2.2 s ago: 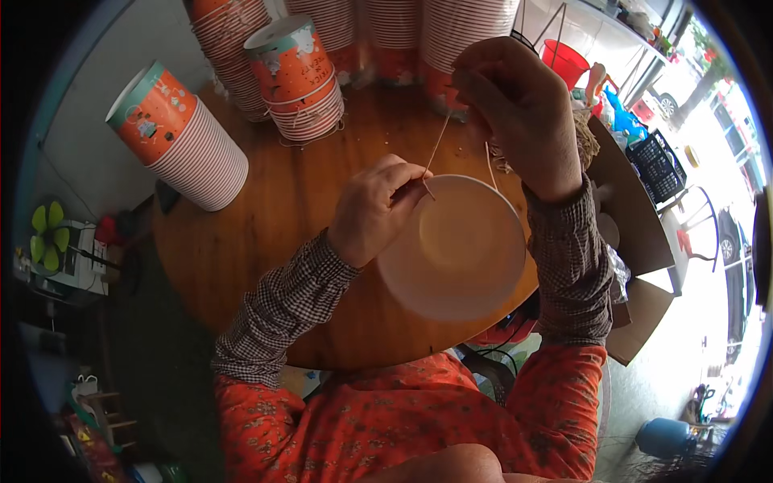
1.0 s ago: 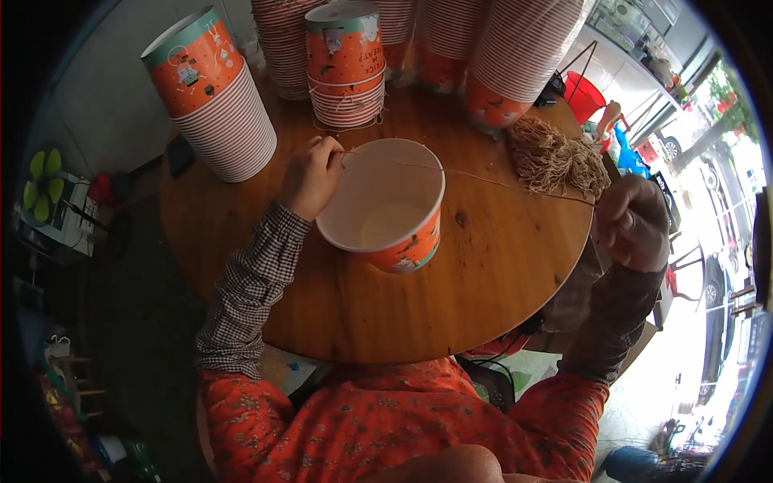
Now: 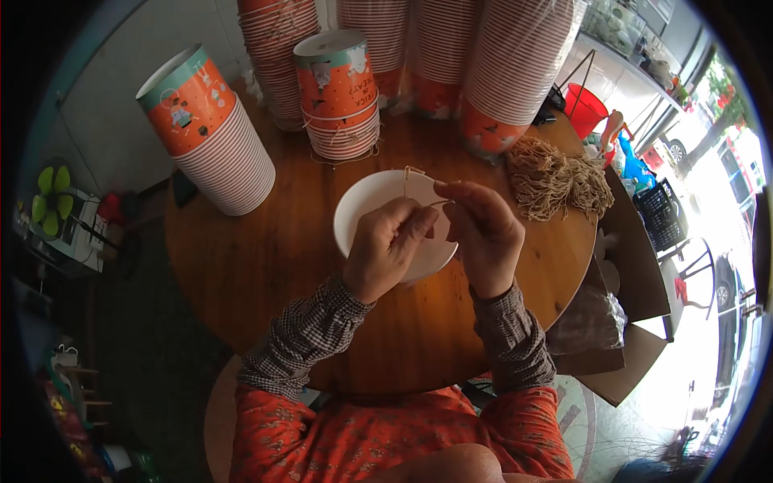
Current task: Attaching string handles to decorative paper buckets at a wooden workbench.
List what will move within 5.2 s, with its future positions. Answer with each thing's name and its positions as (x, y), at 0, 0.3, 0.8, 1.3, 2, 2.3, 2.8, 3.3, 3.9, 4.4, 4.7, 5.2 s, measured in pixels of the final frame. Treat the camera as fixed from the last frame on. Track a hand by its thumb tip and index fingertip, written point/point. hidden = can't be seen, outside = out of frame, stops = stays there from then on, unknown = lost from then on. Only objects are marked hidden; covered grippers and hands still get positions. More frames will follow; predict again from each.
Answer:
orange Halloween paper bucket: (394, 225) (394, 225) (394, 225) (407, 212) (401, 224) (391, 217) (398, 223) (399, 211) (392, 207) (381, 212) (368, 217) (387, 216)
tan twine string: (440, 203) (440, 206) (445, 216) (460, 166) (431, 226) (444, 195) (437, 187) (428, 163) (419, 163) (374, 174) (364, 179) (428, 226)
left hand: (433, 215)/(427, 228) (430, 201)/(421, 207) (434, 218)/(434, 209) (410, 221)/(402, 209) (384, 215)/(397, 199) (360, 196)/(371, 186) (372, 213)/(396, 169) (407, 216)/(404, 204) (413, 223)/(410, 213) (410, 228)/(415, 217) (411, 229)/(415, 220) (417, 218)/(419, 213)
right hand: (450, 205)/(452, 186) (448, 217)/(452, 208) (446, 225)/(454, 219) (499, 203)/(503, 199) (433, 234)/(443, 229) (424, 244)/(430, 237) (430, 227)/(439, 222) (432, 234)/(442, 229) (432, 234)/(443, 230) (429, 235)/(437, 226) (424, 238)/(428, 228) (444, 229)/(445, 215)

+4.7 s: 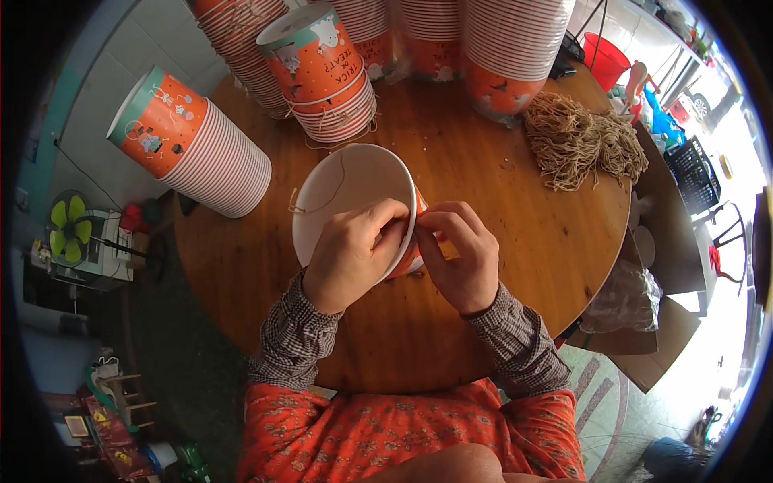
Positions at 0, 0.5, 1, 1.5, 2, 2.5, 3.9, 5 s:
orange Halloween paper bucket: (360, 210) (381, 208) (381, 216) stops
tan twine string: (342, 173) (424, 218) (355, 205) (445, 206) (343, 192) (431, 180) (444, 194) (451, 197)
left hand: (404, 224)/(408, 213) (409, 210)/(410, 205) (442, 224)/(443, 200) (430, 217)/(430, 208) (440, 214)/(445, 210) (440, 200)/(449, 195) (451, 201)/(458, 200) (442, 203)/(451, 202)
right hand: (422, 231)/(425, 220) (445, 219)/(445, 202) (446, 218)/(446, 208) (462, 211)/(456, 189) (442, 195)/(432, 182) (459, 184)/(451, 163) (475, 178)/(473, 166) (459, 195)/(446, 193)

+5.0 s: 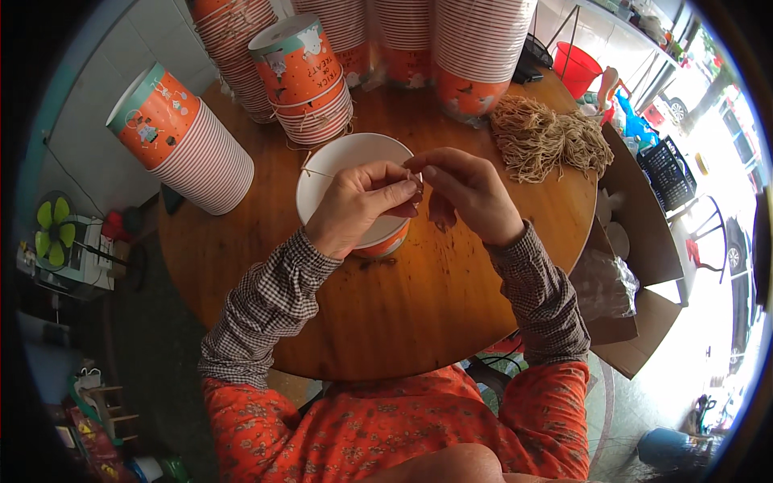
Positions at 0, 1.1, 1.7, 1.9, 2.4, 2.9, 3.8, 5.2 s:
tan twine string: (418, 179) (409, 207) (402, 202) (400, 204) (398, 198) (328, 177) (319, 182) (403, 196)
left hand: (410, 183)/(418, 184) (399, 200)/(405, 197) (394, 191)/(405, 185) (394, 192)/(398, 183) (391, 191)/(384, 182) (395, 203)/(395, 191) (388, 185)/(401, 187) (386, 188)/(396, 194)
right hand: (425, 176)/(413, 176) (419, 197)/(419, 191) (413, 205)/(416, 195) (411, 206)/(414, 196) (410, 207)/(413, 196) (410, 205)/(414, 194) (403, 205)/(410, 192) (405, 207)/(405, 186)

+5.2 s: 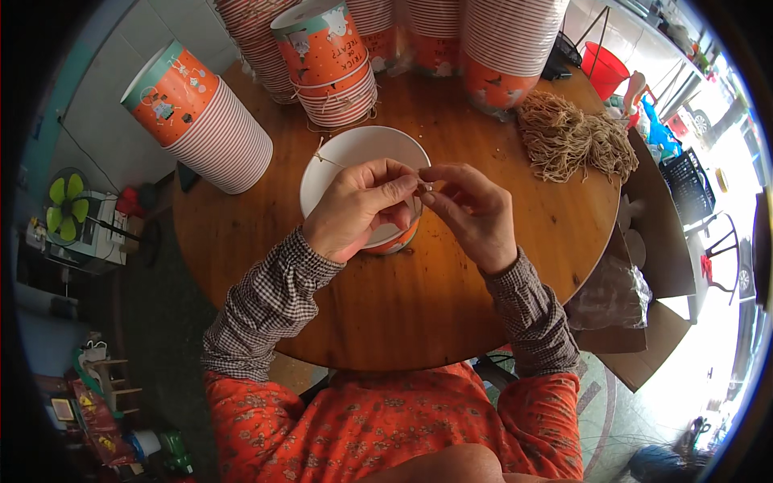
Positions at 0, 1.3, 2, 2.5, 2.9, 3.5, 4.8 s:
orange Halloween paper bucket: (366, 190) (366, 190) (366, 190) (366, 190) (366, 190) (366, 190) (389, 231)
tan twine string: (425, 186) (404, 200) (402, 202) (348, 169) (351, 168) (423, 186) (390, 260)
left hand: (409, 177)/(419, 183) (389, 193)/(395, 199) (397, 205)/(406, 201) (403, 201)/(409, 201) (407, 201)/(411, 204) (420, 202)/(418, 198) (387, 247)/(389, 234)
right hand: (427, 197)/(429, 176) (421, 198)/(419, 188) (421, 194)/(415, 189) (425, 191)/(417, 188) (430, 186)/(425, 185) (433, 167)/(432, 166) (398, 253)/(389, 236)

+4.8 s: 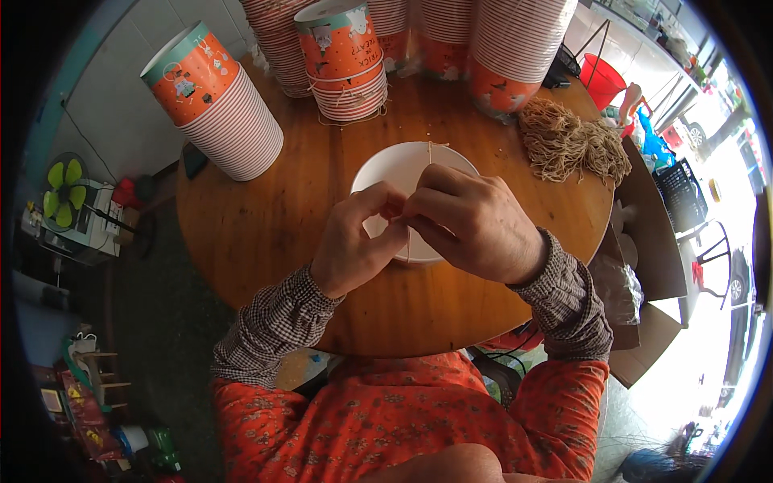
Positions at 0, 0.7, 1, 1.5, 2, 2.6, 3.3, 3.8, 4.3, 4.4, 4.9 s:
orange Halloween paper bucket: (415, 203) (412, 208) (412, 203) (430, 199) (414, 178) (405, 5) (336, 35) (340, 49) stops
tan twine string: (409, 235) (401, 228) (416, 203) (431, 190) (434, 103) hidden hidden hidden hidden hidden hidden
orange Halloween paper bucket: (191, 75) (191, 75) (191, 75) (191, 75) (191, 75) (191, 75) (191, 75) (191, 75) (189, 75) (187, 73) outside
left hand: (405, 225)/(408, 213) (394, 233)/(389, 227) (398, 243)/(388, 238) (395, 246)/(392, 239) (370, 208)/(361, 196) (342, 173)/(326, 144) (373, 214)/(370, 192) (369, 209)/(363, 190) (359, 195)/(353, 183) (362, 198)/(355, 187) (349, 185)/(315, 144)
right hand: (419, 228)/(412, 211) (428, 224)/(413, 210) (450, 185)/(442, 172) (477, 129)/(475, 123) (496, 106)/(492, 79) (460, 57)/(462, 49) (342, 6)/(341, 7) outside (182, 43)/(189, 34) (186, 38)/(191, 32) outside

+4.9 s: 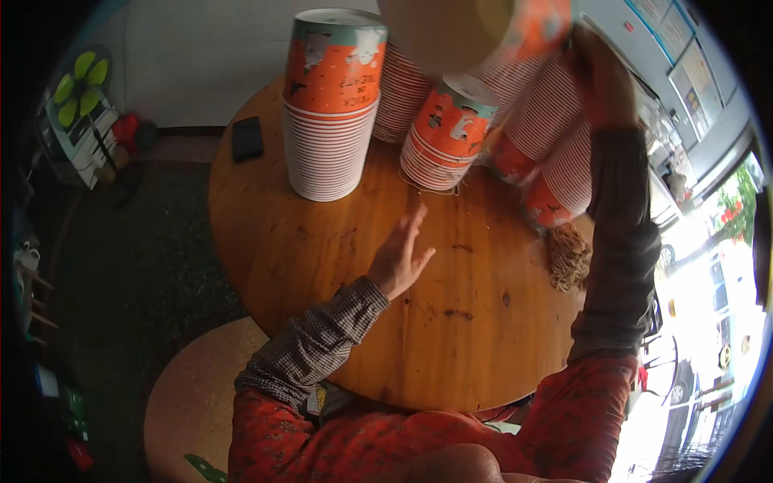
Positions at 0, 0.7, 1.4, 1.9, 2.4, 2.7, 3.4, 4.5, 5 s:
orange Halloween paper bucket: (477, 24) (459, 228) (449, 219) stops
left hand: (432, 251)/(424, 205) (433, 264)/(425, 229) (419, 243)/(410, 213) (454, 287)/(450, 310) (447, 286)/(441, 303) (443, 283)/(445, 300) (446, 295)/(446, 297) (449, 293)/(446, 291) (430, 267)/(438, 250)
right hand: (580, 42)/(565, 40) (558, 249)/(561, 244) (556, 253)/(559, 253) (470, 295)/(471, 294) (463, 299)/(461, 300) (470, 296)/(467, 299) (461, 305)/(463, 300) (459, 301)/(455, 304) (464, 292)/(462, 295)

